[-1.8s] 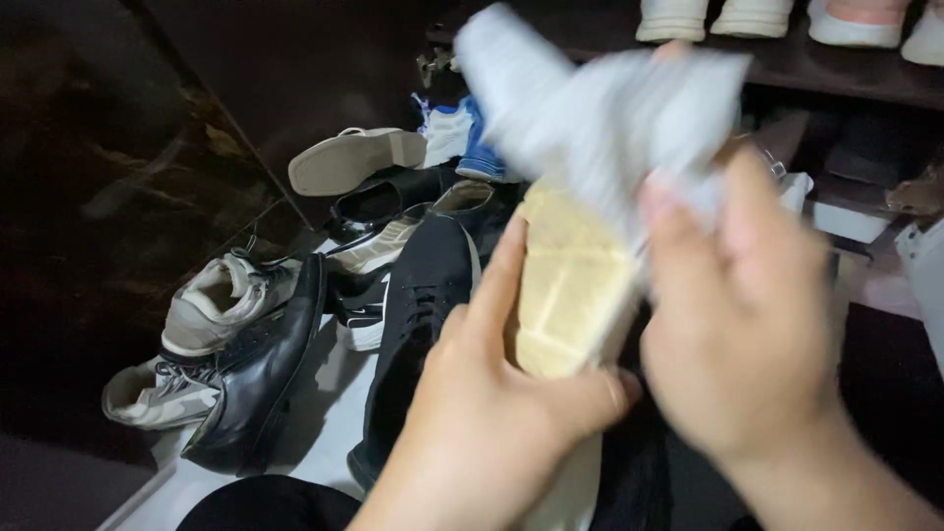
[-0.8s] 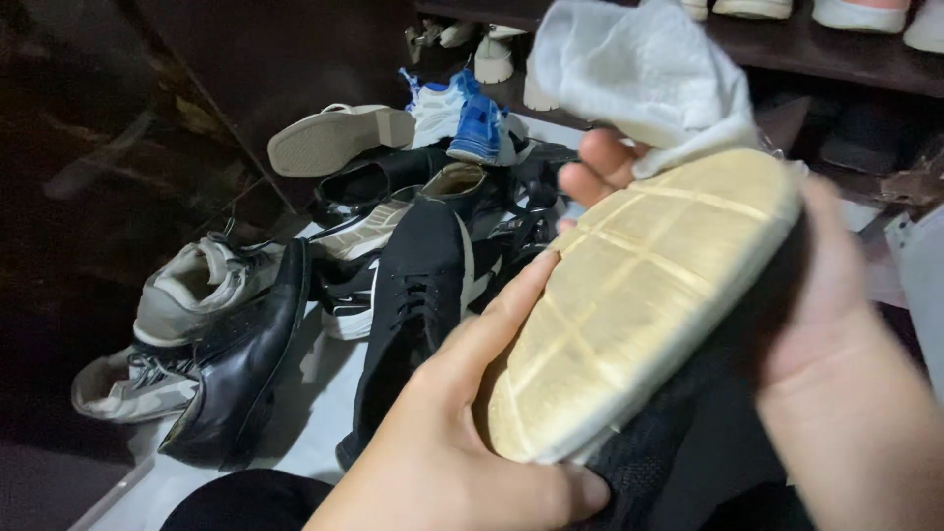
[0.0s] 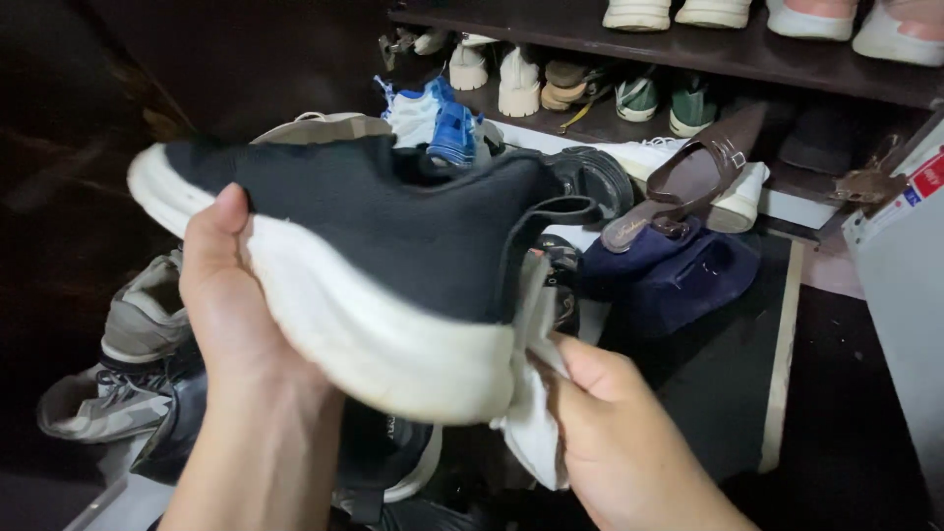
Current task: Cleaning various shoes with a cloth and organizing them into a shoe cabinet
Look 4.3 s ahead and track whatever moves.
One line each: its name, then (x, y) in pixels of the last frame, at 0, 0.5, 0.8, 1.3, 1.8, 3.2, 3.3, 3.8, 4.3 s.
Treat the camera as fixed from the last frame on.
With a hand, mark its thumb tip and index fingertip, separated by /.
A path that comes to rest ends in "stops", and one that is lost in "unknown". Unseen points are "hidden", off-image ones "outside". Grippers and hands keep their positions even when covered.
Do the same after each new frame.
white cleaning cloth: (534, 391) (417, 259) (459, 218) (423, 265) (395, 176) (443, 298) (591, 253) (883, 193) (661, 86)
black knit sneaker with thick white sole: (376, 265) (353, 261) (454, 328) (398, 289) (402, 249) (243, 98) (248, 136) (354, 222) (494, 299)
left hand: (235, 191)/(290, 198) (370, 251)/(218, 216) (479, 333)/(370, 266) (388, 259)/(340, 231) (402, 211)/(366, 199) (174, 36)/(168, 42) (53, 36)/(116, 18) outside/(141, 18) (321, 172)/(444, 154)
right hand: (517, 365)/(482, 360) (467, 296)/(440, 240) (485, 226)/(451, 168) (460, 323)/(453, 261) (440, 218)/(401, 153) (457, 368)/(430, 287) (548, 342)/(544, 267) (711, 316)/(739, 217) (643, 269)/(623, 232)

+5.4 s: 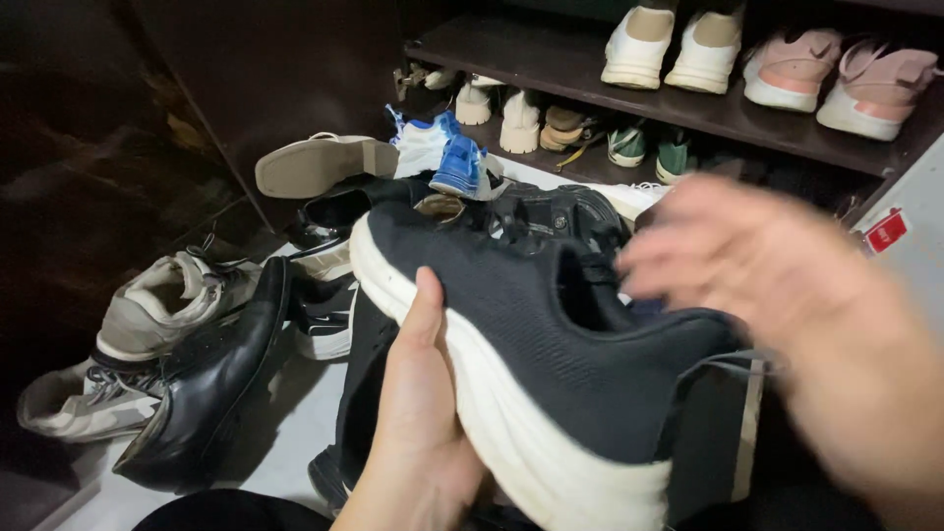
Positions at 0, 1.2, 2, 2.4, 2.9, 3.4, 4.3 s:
black knit sneaker with thick white sole: (538, 354) (468, 330) (488, 343) (523, 363) (418, 273) (452, 277) hidden
black knit sneaker with thick white sole: (361, 383) (398, 347) (388, 358) (405, 370) (392, 343) (377, 351) (419, 184)
left hand: (424, 267)/(510, 275) (400, 350)/(403, 352) (416, 403)/(340, 371) (409, 404)/(326, 377) (388, 378)/(334, 344) (519, 377)/(456, 332) (566, 331)/(532, 297)
right hand: (783, 229)/(717, 178) (494, 456)/(479, 371) (522, 477)/(474, 421) (499, 511)/(480, 507) (443, 433)/(440, 417) (460, 468)/(464, 408) (494, 353)/(512, 319)

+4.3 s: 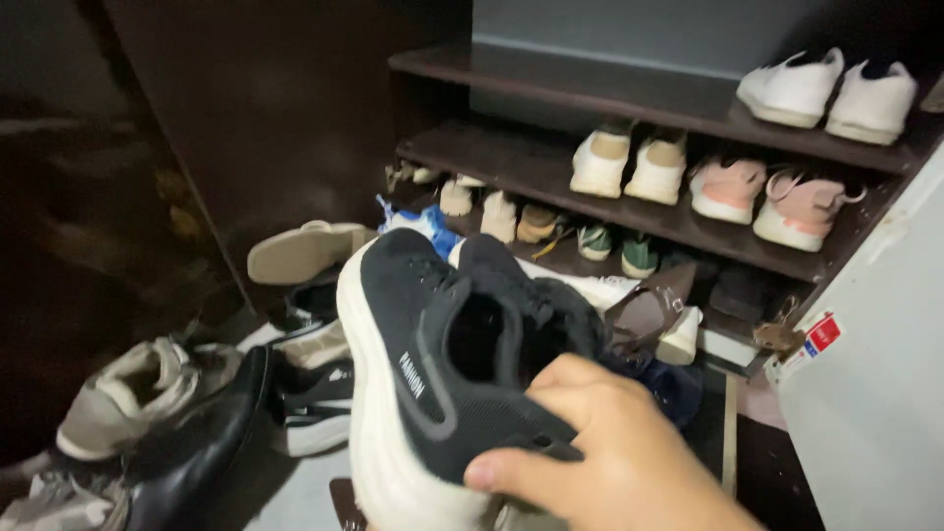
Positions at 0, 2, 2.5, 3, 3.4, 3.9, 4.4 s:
white cleaning cloth: (609, 469) (609, 469) (609, 469) (609, 469) (597, 477) (585, 476) (590, 498)
black knit sneaker with thick white sole: (543, 310) (511, 120) (526, 120) (515, 209) stops
black knit sneaker with thick white sole: (435, 376) (465, 121) (482, 123) (476, 194) stops
black Nike running shoe: (314, 406) (314, 406) (314, 406) (314, 406) (314, 406) (375, 389) (343, 401)
right hand: (484, 484)/(500, 440) (482, 179)/(469, 152) (502, 162)/(512, 143) outside/(538, 480) outside outside (617, 494)/(603, 491)

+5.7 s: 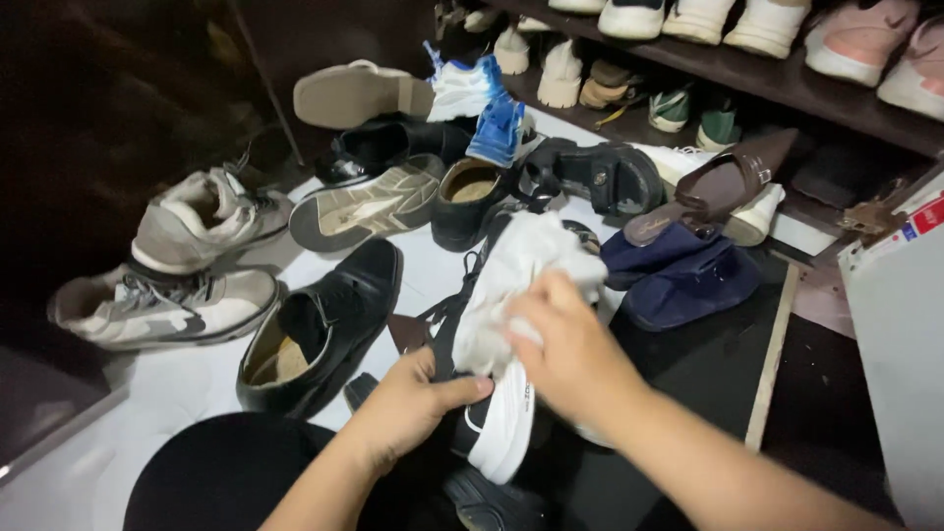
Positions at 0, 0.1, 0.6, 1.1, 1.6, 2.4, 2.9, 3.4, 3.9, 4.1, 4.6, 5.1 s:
white cleaning cloth: (528, 280) (551, 283) (630, 381) (631, 378) stops
black Nike running shoe: (487, 361) (493, 356) (487, 307) (503, 311) (493, 349) stops
left hand: (489, 385)/(494, 376) (493, 385)/(493, 370) (495, 382)/(478, 373) (519, 384)/(500, 378) (480, 276)/(481, 253) (445, 272)/(465, 253) (475, 254)/(466, 265) (470, 255)/(474, 257) (446, 253)/(451, 255) (439, 265)/(442, 272) (415, 314)/(404, 271) (443, 309)/(440, 318)
right hand: (516, 334)/(512, 311) (545, 348)/(542, 327) (594, 332)/(602, 305) (542, 278)/(545, 260) (509, 271)/(501, 258) (488, 222)/(471, 209) (490, 267)/(485, 248) (493, 281)/(488, 307) (511, 277)/(507, 298) (529, 299)/(539, 299) (548, 323)/(546, 325) (542, 266)/(532, 273)

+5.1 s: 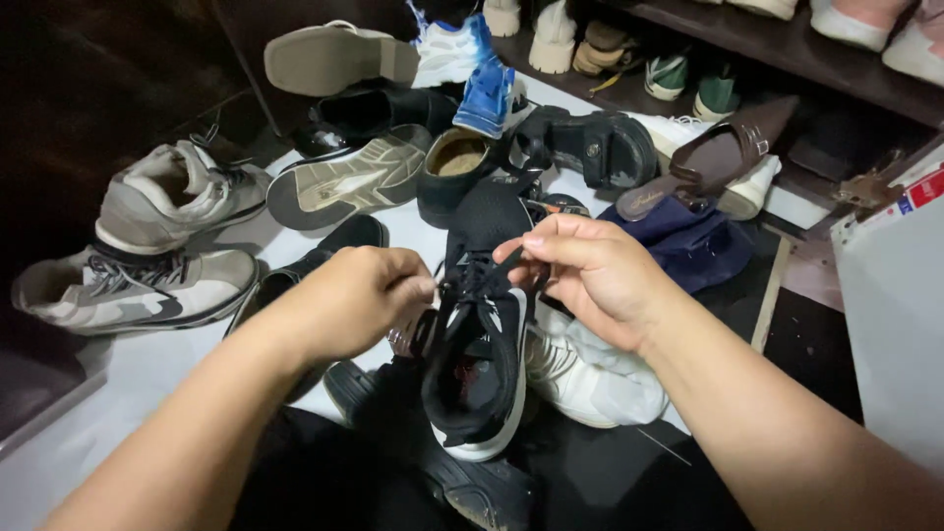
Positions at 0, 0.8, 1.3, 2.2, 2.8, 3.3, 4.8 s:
black Nike running shoe: (479, 324) (476, 331) (476, 334) (487, 333) (488, 337) (494, 337) (532, 252)
left hand: (427, 287)/(424, 297) (479, 279)/(493, 281) (483, 273)/(484, 272) (478, 285)/(473, 275) (466, 276)/(456, 281) (469, 278)/(455, 287) (277, 152)/(309, 164)
right hand: (530, 241)/(520, 248) (492, 270)/(470, 262) (481, 269)/(480, 262) (487, 260)/(480, 264) (495, 293)/(494, 288) (497, 290)/(513, 284) (538, 247)/(554, 215)

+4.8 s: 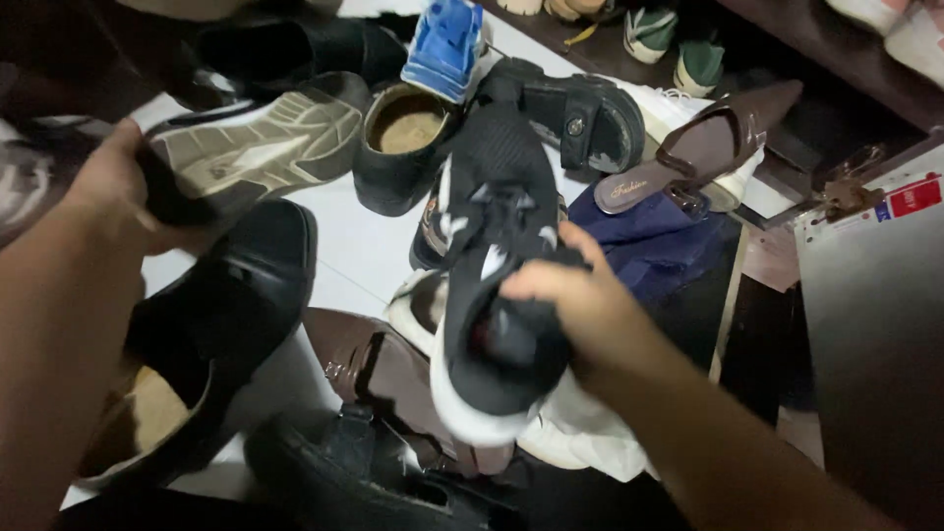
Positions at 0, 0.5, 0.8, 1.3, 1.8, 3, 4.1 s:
white cleaning cloth: (590, 428) (590, 428) (590, 428) (685, 383) outside outside hidden
black Nike running shoe: (499, 273) (515, 262) (515, 262) (515, 262) (515, 262) (515, 262) hidden
black Nike running shoe: (251, 148) (173, 141) (280, 310) (393, 414) (419, 419) (401, 398) (463, 403)
left hand: (134, 120)/(193, 134) (113, 153)/(100, 163) (235, 372)/(145, 361) (390, 498)/(334, 447) (403, 466)/(409, 434) (384, 439)/(432, 436) outside/(570, 435)
right hand: (513, 291)/(530, 232) (608, 292)/(594, 292) (553, 422)/(565, 372) (675, 339)/(670, 308) (612, 356)/(638, 314) outside/(430, 490) (628, 391)/(562, 250)

